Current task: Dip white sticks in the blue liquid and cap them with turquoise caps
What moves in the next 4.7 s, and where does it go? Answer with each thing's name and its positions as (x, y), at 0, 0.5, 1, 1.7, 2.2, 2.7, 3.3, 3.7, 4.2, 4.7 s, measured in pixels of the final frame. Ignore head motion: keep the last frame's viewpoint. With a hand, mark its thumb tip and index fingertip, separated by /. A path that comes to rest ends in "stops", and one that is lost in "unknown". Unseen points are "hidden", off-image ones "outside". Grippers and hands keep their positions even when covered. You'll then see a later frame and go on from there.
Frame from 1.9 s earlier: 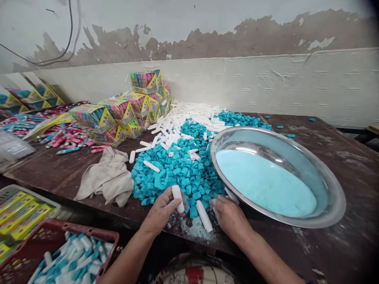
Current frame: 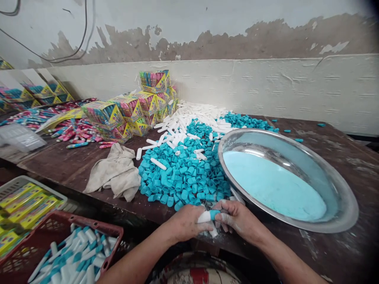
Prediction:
white plastic stick: (204, 218) (204, 221) (185, 207) (197, 223) (184, 233) hidden hidden hidden hidden hidden
turquoise cap: (215, 215) (213, 217) (193, 200) (208, 218) (195, 227) hidden hidden hidden hidden hidden
white plastic stick: (213, 230) (213, 230) (213, 230) (213, 230) (213, 230) (213, 230) (206, 212) (217, 210) (277, 184) (247, 177)
left hand: (214, 229)/(207, 224) (210, 226)/(207, 230) (194, 211)/(189, 213) (208, 234)/(202, 234) (194, 245)/(187, 236) (75, 249)/(65, 242) (197, 216)/(205, 209) (221, 213)/(222, 216) (238, 179)/(226, 171) (243, 177)/(235, 173)
right hand: (215, 217)/(217, 220) (218, 223)/(216, 231) (215, 198)/(207, 198) (212, 217)/(215, 221) (198, 227)/(197, 222) (222, 219)/(219, 212) (211, 219)/(208, 212) (222, 215)/(218, 207) (277, 187)/(271, 192) (251, 186)/(246, 189)

